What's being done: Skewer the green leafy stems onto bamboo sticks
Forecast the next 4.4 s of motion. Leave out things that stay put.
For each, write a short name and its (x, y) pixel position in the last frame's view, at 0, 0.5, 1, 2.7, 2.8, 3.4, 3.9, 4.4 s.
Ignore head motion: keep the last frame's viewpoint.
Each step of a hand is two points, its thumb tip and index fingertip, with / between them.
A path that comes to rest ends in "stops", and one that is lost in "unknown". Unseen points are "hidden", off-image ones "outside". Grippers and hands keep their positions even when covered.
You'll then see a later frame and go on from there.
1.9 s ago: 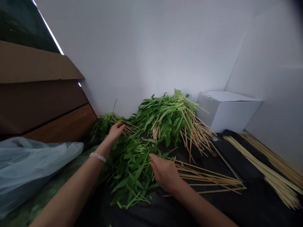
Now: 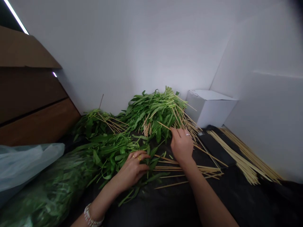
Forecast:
bamboo skewer: (189, 143) (169, 151) (163, 153) (175, 152) (174, 151) (171, 153) (175, 151) (175, 149)
leafy green sprig: (139, 160) (128, 153) (124, 154) hidden hidden hidden hidden hidden
bunch of leafy green stems: hidden hidden hidden hidden hidden (117, 148) (116, 128) hidden
left hand: (146, 169)/(151, 171) (127, 145)/(128, 142) (122, 143)/(125, 139) (134, 171)/(134, 166) (134, 167)/(134, 165) (122, 159)/(126, 145) (117, 133)/(120, 121) (125, 156)/(129, 154)
right hand: (173, 135)/(170, 129) (158, 144)/(155, 140) (153, 152)/(149, 149) (156, 147)/(159, 151) (156, 146)/(158, 151) (153, 149)/(156, 153) (157, 145)/(160, 150) (160, 142)/(161, 146)

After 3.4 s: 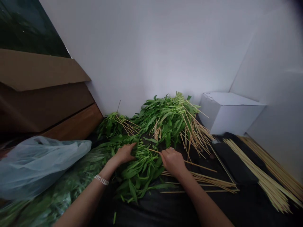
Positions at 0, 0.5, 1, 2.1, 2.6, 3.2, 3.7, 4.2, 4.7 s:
bamboo skewer: (179, 160) (182, 158) (183, 155) (170, 160) (168, 161) (169, 161) (168, 162) (167, 163) (166, 165)
bunch of leafy green stems: (130, 149) (129, 131) hidden hidden hidden hidden hidden hidden hidden
leafy green stems: hidden hidden hidden (139, 150) (136, 150) (137, 151) (138, 152) (138, 153) (144, 158)
left hand: (134, 159)/(137, 146) (130, 136)/(132, 125) (135, 157)/(139, 156) (142, 147)/(144, 144) (138, 147)/(139, 144) (139, 148)/(140, 145) (140, 149)/(140, 147) (140, 150)/(140, 148) (145, 156)/(145, 153)
right hand: (161, 153)/(164, 158) (165, 149)/(167, 154) (167, 147)/(169, 151) (159, 156)/(155, 150) (160, 157)/(155, 151) (161, 159)/(155, 152) (161, 160)/(154, 153) (159, 159)/(154, 154) (157, 161)/(152, 156)

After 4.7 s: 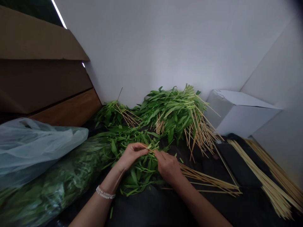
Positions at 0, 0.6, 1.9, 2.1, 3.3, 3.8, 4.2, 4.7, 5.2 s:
leafy green stems: (146, 152) (145, 164) (145, 160) (145, 160) (150, 153) stops
leafy green stems: hidden hidden (142, 138) (129, 135) (137, 144) stops
left hand: (148, 150)/(148, 147) (147, 150)/(148, 150) (139, 141)/(140, 139) (127, 135)/(129, 134) (139, 142)/(138, 139) stops
right hand: (160, 157)/(154, 151) (154, 164)/(155, 167) (153, 162)/(155, 166) (153, 161)/(155, 165) (161, 154)/(156, 147) stops

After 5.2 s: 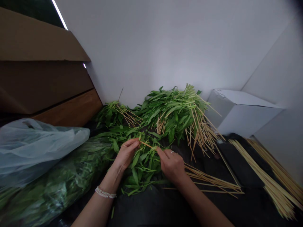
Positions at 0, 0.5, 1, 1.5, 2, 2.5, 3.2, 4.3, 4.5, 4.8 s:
bamboo skewer: (170, 158) (171, 158) (171, 158) (170, 159) (170, 161) (175, 154) (185, 147) (172, 158) stops
leafy green stems: (151, 153) (151, 153) (151, 153) (152, 154) (151, 155) (158, 147) (170, 142) (153, 152) stops
leafy green stems: (138, 144) (139, 144) (138, 145) (139, 145) (140, 146) (156, 144) (170, 138) hidden hidden hidden
left hand: (139, 142)/(138, 140) (140, 143)/(139, 139) (140, 143)/(138, 140) (142, 144)/(140, 141) (144, 148)/(143, 144) (146, 146)/(147, 152) (140, 141)/(142, 139) stops
right hand: (162, 154)/(157, 148) (161, 154)/(157, 148) (161, 154)/(157, 148) (161, 155)/(156, 149) (161, 156)/(156, 150) (168, 149)/(164, 144) (179, 142)/(177, 138) (164, 153)/(158, 147) stops

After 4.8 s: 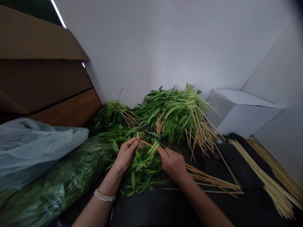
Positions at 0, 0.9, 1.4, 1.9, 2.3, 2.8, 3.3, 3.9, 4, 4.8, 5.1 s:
leafy green stems: (152, 152) (152, 152) (153, 152) (153, 152) (152, 154) (150, 155) (157, 149) (158, 150) (158, 150) (153, 153) (152, 153)
leafy green stems: (138, 143) (139, 143) (140, 144) (140, 144) (141, 145) (147, 151) (156, 144) hidden hidden hidden hidden
leafy green stems: hidden hidden hidden hidden hidden hidden hidden hidden (132, 144) (139, 141) (140, 141)
left hand: (140, 141)/(142, 137) (141, 142)/(143, 142) (144, 143)/(145, 141) (142, 144)/(141, 142) (144, 145)/(143, 144) (148, 151)/(147, 149) (134, 139)/(135, 136) (136, 147)/(138, 143) (134, 149)/(139, 145) (139, 140)/(142, 137) (141, 141)/(143, 139)
right hand: (164, 154)/(158, 148) (164, 154)/(158, 148) (163, 155)/(157, 148) (162, 155)/(157, 149) (162, 156)/(156, 150) (160, 157)/(154, 150) (169, 150)/(164, 146) (168, 151)/(164, 147) (168, 151)/(163, 147) (164, 153)/(159, 149) (163, 154)/(158, 148)

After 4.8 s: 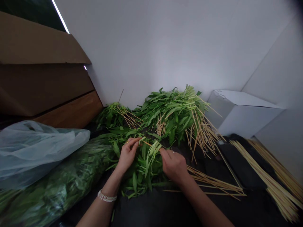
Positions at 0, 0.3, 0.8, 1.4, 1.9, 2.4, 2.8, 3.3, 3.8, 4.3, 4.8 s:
leafy green stems: (153, 154) (153, 154) (153, 154) (153, 154) (152, 155) (152, 155) (152, 155) (151, 156) (157, 149) (154, 151) (153, 152)
leafy green stems: (140, 142) (141, 142) (140, 143) (141, 143) (142, 143) (142, 144) (143, 144) (148, 149) (154, 142) hidden hidden
left hand: (140, 142)/(142, 139) (142, 143)/(144, 140) (142, 142)/(143, 141) (142, 143)/(143, 141) (143, 144)/(144, 142) (144, 146)/(145, 145) (145, 146)/(146, 146) (150, 149)/(149, 151) (131, 137)/(132, 136) (131, 145)/(134, 144) (136, 141)/(134, 141)

